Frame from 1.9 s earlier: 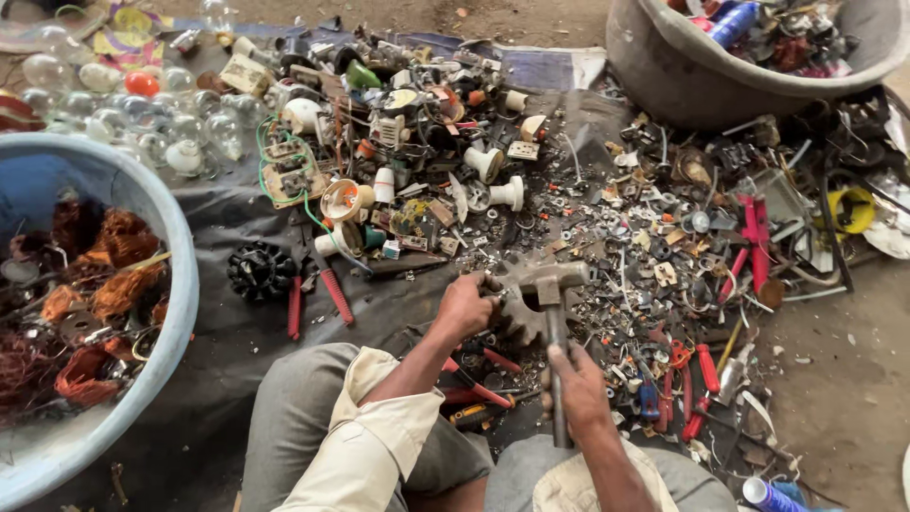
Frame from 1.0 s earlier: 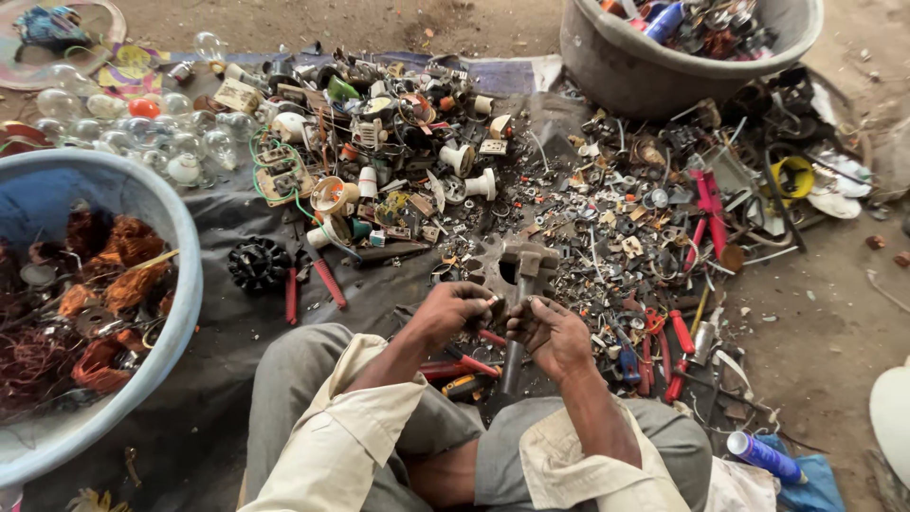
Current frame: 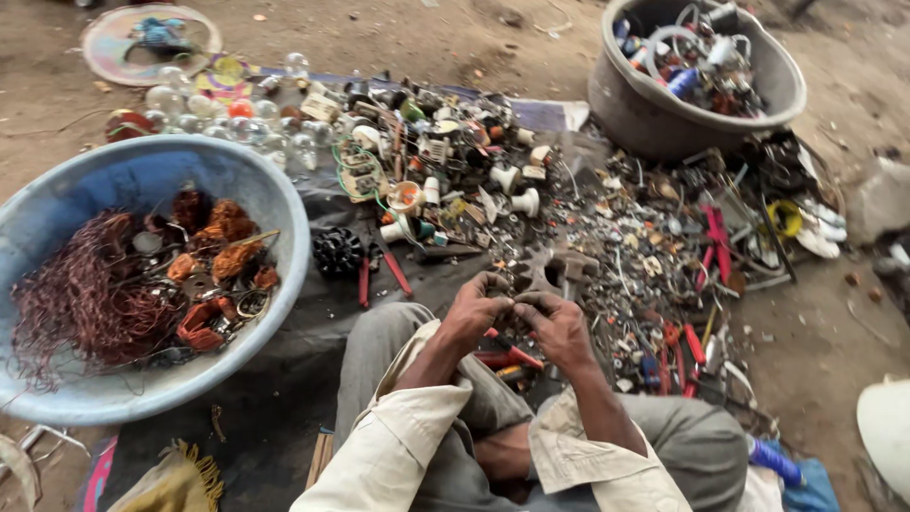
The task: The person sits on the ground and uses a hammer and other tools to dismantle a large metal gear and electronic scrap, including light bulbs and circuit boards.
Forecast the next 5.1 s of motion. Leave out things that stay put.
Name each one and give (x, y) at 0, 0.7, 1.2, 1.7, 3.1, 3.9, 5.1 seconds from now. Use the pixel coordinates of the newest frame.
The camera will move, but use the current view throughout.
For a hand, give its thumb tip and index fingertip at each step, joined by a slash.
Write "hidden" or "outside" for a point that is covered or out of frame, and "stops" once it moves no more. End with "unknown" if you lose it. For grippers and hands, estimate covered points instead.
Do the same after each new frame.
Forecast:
metal hammer: (569, 292) (569, 292) (569, 292) (567, 314) (576, 251) stops
small dark scrap part with copper: (512, 299) (543, 333) (570, 339) (528, 283) (522, 294) (476, 266) (522, 289)
left hand: (511, 298)/(508, 287) (548, 321)/(545, 331) (569, 330)/(573, 341) (522, 269)/(532, 278) (518, 290)/(520, 296) (481, 270)/(483, 254) (518, 288)/(522, 295)
right hand: (520, 308)/(516, 305) (549, 336)/(540, 342) (571, 344)/(562, 346) (571, 369)/(561, 379) (529, 299)/(529, 290) (492, 227)/(485, 226) (532, 284)/(526, 282)

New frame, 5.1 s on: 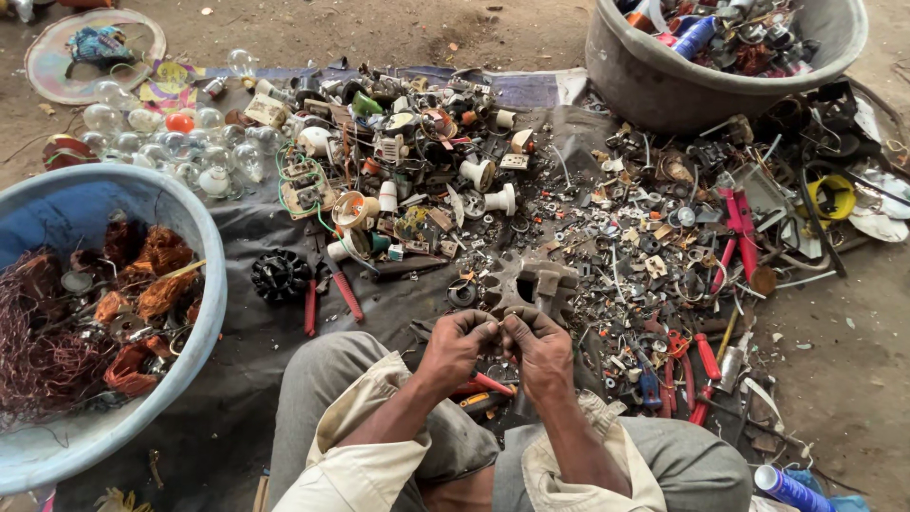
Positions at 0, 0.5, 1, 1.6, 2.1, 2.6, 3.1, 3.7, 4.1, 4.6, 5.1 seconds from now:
small dark scrap part with copper: (500, 323) (496, 317) (482, 320) (499, 319) (466, 285) (444, 292) (484, 304) (422, 283) hidden hidden hidden
left hand: (495, 323)/(502, 330) (487, 318)/(495, 312) (475, 307)/(478, 312) (492, 319)/(497, 315) (474, 303)/(472, 278) (453, 292)/(441, 276) (477, 310)/(484, 303) (425, 273)/(422, 284) (161, 275)/(136, 264) (430, 205)/(427, 201) (426, 201)/(423, 201)
right hand: (511, 318)/(506, 313) (497, 322)/(495, 325) (492, 331)/(485, 332) (504, 321)/(493, 323) (508, 310)/(508, 293) (504, 296)/(503, 293) (497, 306)/(499, 284) (496, 314)/(506, 284) (549, 337)/(552, 311) (521, 329)/(530, 312) (503, 348)/(501, 328)

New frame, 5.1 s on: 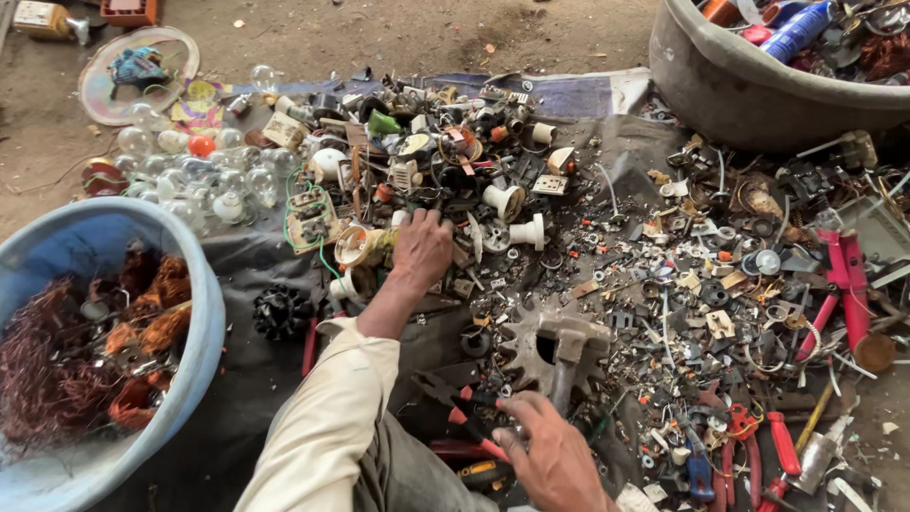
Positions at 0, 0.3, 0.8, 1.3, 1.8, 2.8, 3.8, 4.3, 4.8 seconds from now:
small white plastic piece: hidden hidden (434, 245) (474, 324) hidden hidden hidden hidden hidden
small electrical part with metal pin: hidden hidden hidden hidden hidden hidden hidden (498, 350) (519, 353)
left hand: (442, 233)/(440, 232) (444, 232)/(440, 231) (420, 247)/(422, 236) (460, 330)/(460, 316) (422, 243)/(422, 247) (472, 299)/(461, 291) (437, 279)/(438, 278) (491, 353)/(502, 350) (524, 339)/(534, 344)
right hand: (499, 436)/(504, 404) (493, 441)/(501, 410) (501, 434)/(506, 405) (533, 404)/(548, 382) (514, 417)/(529, 393) (574, 365)/(564, 367) (722, 283)/(694, 286) (516, 368)/(511, 339) (521, 376)/(517, 382)

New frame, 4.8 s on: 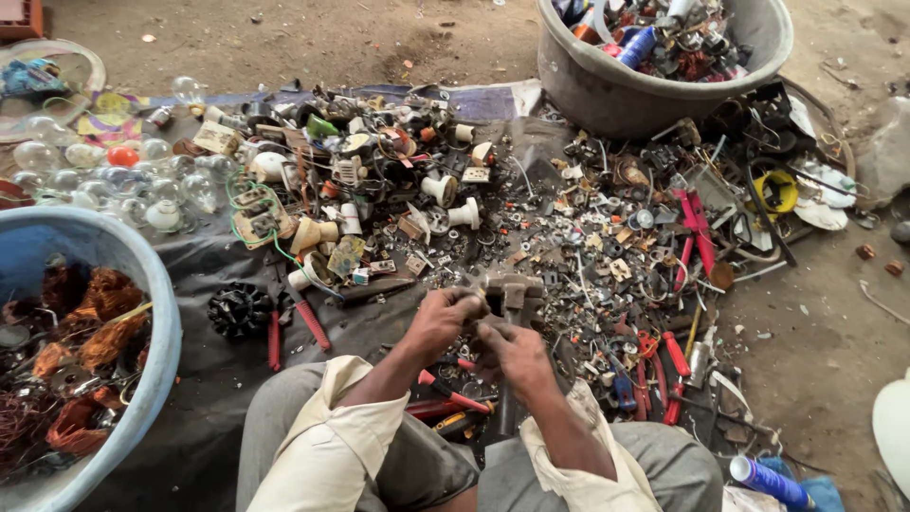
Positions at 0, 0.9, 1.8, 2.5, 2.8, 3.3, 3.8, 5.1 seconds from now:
metal hammer: (510, 324) (534, 300) (548, 297) (507, 317) (532, 301) (520, 311) (540, 315) (519, 306)
small electrical part with metal pin: (476, 310) (464, 282) (469, 286) stops
left hand: (480, 297)/(487, 302) (449, 296)/(454, 288) (453, 295)/(454, 285) (453, 300)/(457, 289) (455, 302)/(457, 286) (455, 299)/(459, 300) stops
right hand: (482, 328)/(477, 337) (524, 332)/(548, 295) (539, 331)/(557, 297) (509, 341)/(523, 311) (525, 327)/(548, 294) (510, 329)/(525, 309) (525, 330)/(531, 303) (514, 331)/(537, 333)

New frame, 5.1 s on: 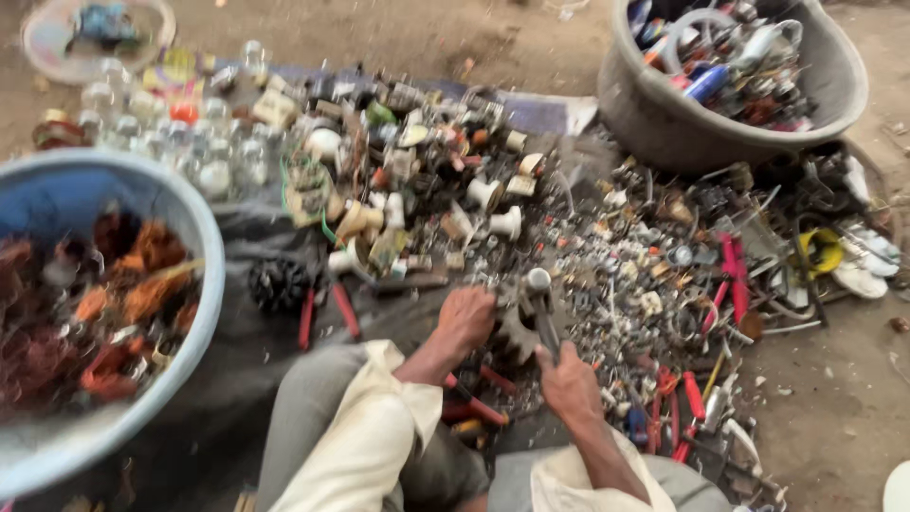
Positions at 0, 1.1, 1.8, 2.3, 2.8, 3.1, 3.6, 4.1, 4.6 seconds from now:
metal hammer: (547, 326) (549, 332) (550, 352) stops
small electrical part with metal pin: (502, 297) (499, 297) (526, 328) (524, 319) (531, 327) (539, 321) hidden hidden hidden
left hand: (485, 311)/(484, 313) (481, 308)/(482, 310) (506, 331)/(517, 327) (510, 322)/(513, 318) (503, 287)/(490, 275) (504, 297)/(496, 284) (463, 290)/(466, 281) (462, 295)/(460, 292) (443, 233)/(431, 219)
right hand: (539, 349)/(559, 356) (543, 357)/(561, 365) (543, 330)/(536, 324) (548, 338)/(543, 325) (550, 339)/(546, 331) (557, 337)/(552, 330) (537, 355)/(528, 349) (790, 214)/(773, 211) (524, 377)/(540, 347)

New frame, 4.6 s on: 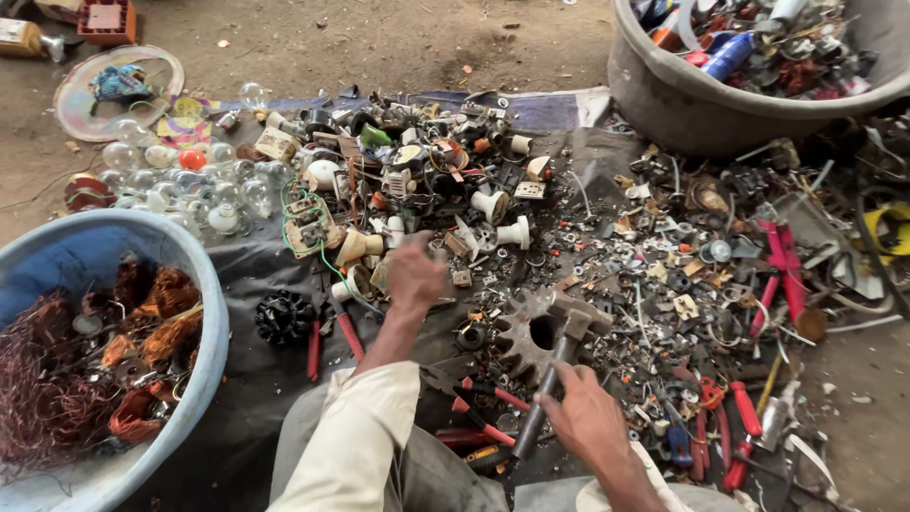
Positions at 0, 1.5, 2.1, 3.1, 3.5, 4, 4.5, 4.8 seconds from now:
round white ceramic socket: hidden hidden (445, 263) (432, 300) (437, 307) (453, 313) (475, 333) (478, 333)
green-handled screwdriver: hidden hidden hidden (554, 428) (553, 417) (553, 399) (511, 376) (514, 378)
left hand: (444, 249)/(432, 236) (457, 239)/(466, 225) (457, 250)/(445, 253) (422, 271)/(437, 270) (429, 269)/(450, 274) (454, 278)/(465, 289) (461, 310)/(486, 298) (463, 310)/(489, 301)
right hand: (539, 395)/(557, 361) (531, 396)/(548, 366) (533, 369)/(548, 337) (561, 429)/(562, 423) (573, 415)/(579, 412) (566, 407)/(552, 372) (518, 388)/(509, 380) (516, 383)/(509, 374)

